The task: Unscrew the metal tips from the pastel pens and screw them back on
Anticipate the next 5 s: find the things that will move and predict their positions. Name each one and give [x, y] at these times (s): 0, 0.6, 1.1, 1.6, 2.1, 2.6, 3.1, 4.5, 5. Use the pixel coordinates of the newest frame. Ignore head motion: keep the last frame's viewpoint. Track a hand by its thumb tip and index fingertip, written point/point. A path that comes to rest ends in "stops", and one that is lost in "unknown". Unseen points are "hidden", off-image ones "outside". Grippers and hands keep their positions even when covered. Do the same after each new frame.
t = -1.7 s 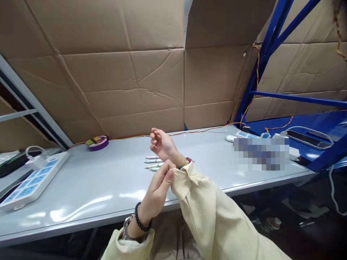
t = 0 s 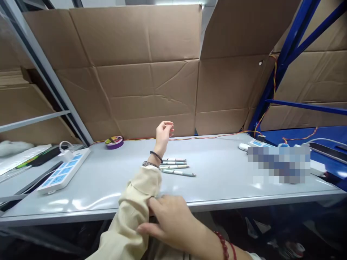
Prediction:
pastel green pen: [178, 173] [178, 173] [178, 173] [175, 160] [173, 162] [171, 159] [170, 157] [167, 151] [168, 151]
metal pen tip: [194, 175] [194, 175] [194, 175] hidden hidden hidden hidden [178, 162] [180, 163]
left hand: [172, 124]/[173, 124] [166, 124]/[165, 123] [170, 179]/[175, 179] [169, 172]/[173, 173] [170, 174]/[173, 174] [172, 171]/[169, 174] [169, 171]/[173, 175] [170, 167]/[176, 163] [170, 168]/[177, 166]
right hand: [142, 221]/[153, 213] [154, 222]/[152, 219] [201, 176]/[196, 175] [190, 170]/[190, 171] [186, 170]/[185, 171] [184, 163]/[186, 170] [184, 167]/[187, 174] [178, 161]/[177, 162] [179, 164]/[180, 163]

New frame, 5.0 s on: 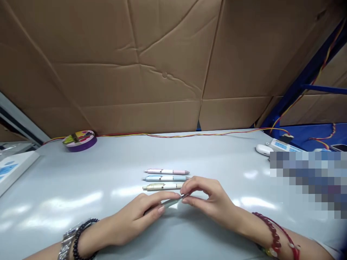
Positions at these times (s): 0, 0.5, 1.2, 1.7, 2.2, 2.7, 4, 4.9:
pastel green pen: [162, 205] [160, 207] [154, 194] [156, 195] [155, 195] [157, 189] [154, 179] [154, 179]
pastel yellow pen: [168, 186] [168, 186] [168, 186] [168, 186] [170, 186] [169, 179] [163, 213] [160, 208]
metal pen tip: [183, 196] hidden hidden hidden hidden hidden [203, 174] [203, 174]
metal pen tip: [193, 186] [193, 186] hidden hidden [192, 190] hidden hidden [182, 201]
left hand: [166, 206]/[178, 197] [161, 207]/[173, 199] [160, 197]/[165, 196] [161, 197]/[166, 197] [160, 197]/[167, 198] [155, 191]/[158, 196] [166, 219]/[180, 203] [168, 208]/[175, 205]
right hand: [183, 199]/[184, 198] [204, 173]/[204, 178] [193, 192]/[192, 190] [182, 197]/[185, 201] [188, 194]/[185, 190] [193, 179]/[190, 180] [184, 204]/[185, 210] [184, 207]/[184, 202]

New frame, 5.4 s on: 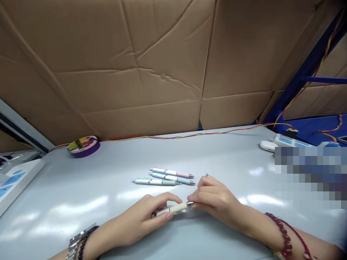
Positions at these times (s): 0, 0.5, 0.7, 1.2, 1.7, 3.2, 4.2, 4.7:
pastel yellow pen: [165, 211] [168, 208] [166, 209] [164, 210] [156, 188] [155, 184] stops
pastel blue pen: [171, 178] [171, 178] [171, 178] [171, 178] [171, 178] [168, 214] [173, 249] [174, 236]
metal pen tip: [190, 204] [188, 199] [190, 198] [196, 197] hidden hidden [200, 184] [200, 184]
metal pen tip: [192, 183] [192, 183] [192, 183] [192, 183] [192, 183] [189, 203] [198, 229] [199, 228]
left hand: [174, 212]/[181, 207] [174, 209]/[181, 207] [172, 211]/[184, 197] [163, 208]/[183, 205] [159, 191]/[169, 188] [179, 220]/[174, 217] [187, 234]/outside [189, 234]/[185, 243]
right hand: [193, 202]/[189, 202] [193, 199]/[188, 199] [193, 198]/[188, 198] [197, 197]/[202, 204] [198, 182]/[210, 186] [191, 206]/[186, 207] [201, 241]/[204, 232] [202, 241]/[208, 232]

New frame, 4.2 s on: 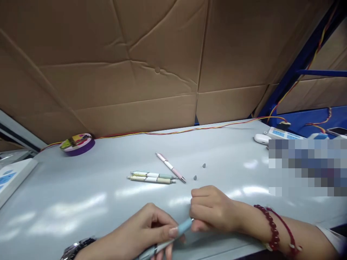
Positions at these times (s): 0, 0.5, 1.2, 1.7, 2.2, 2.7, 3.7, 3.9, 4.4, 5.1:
pastel blue pen: [168, 240] [168, 228] [166, 215] [166, 213] [164, 211] [164, 211] [159, 203] [161, 207] [163, 214] [151, 186]
metal pen tip: [192, 220] [194, 219] [189, 204] [187, 200] [187, 197] [190, 198] [208, 173] stops
left hand: [183, 225]/[175, 255] [184, 225]/[180, 234] [175, 209]/[170, 228] [176, 205]/[172, 221] [174, 203]/[169, 211] [172, 214]/[186, 199] [167, 203]/[176, 188] [168, 208]/[180, 192] [173, 211]/[177, 204] [156, 186]/[166, 184]
right hand: [195, 230]/[199, 222] [196, 231]/[203, 222] [192, 209]/[191, 207] [190, 205]/[186, 201] [190, 200]/[186, 197] [193, 203]/[189, 200] [203, 164]/[216, 173] [199, 181]/[198, 178] [189, 204]/[186, 196] [183, 175]/[185, 178]

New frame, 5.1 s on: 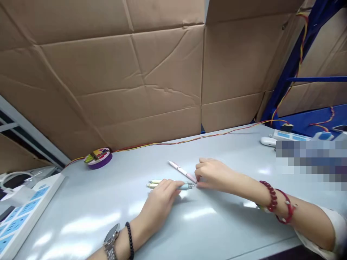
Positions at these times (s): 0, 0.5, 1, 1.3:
pastel green pen: [157, 181] [157, 181] [173, 178] [175, 175]
pastel yellow pen: [154, 186] [154, 186] [172, 182] [174, 178]
pastel pink pen: [183, 171] [196, 155] [208, 151] [207, 151]
left hand: [177, 189]/[185, 187] [176, 189]/[182, 180] [165, 188]/[167, 177] [170, 184]/[167, 178]
right hand: [199, 179]/[202, 182] [207, 146]/[213, 155] [225, 135]/[228, 148] [225, 136]/[227, 149]

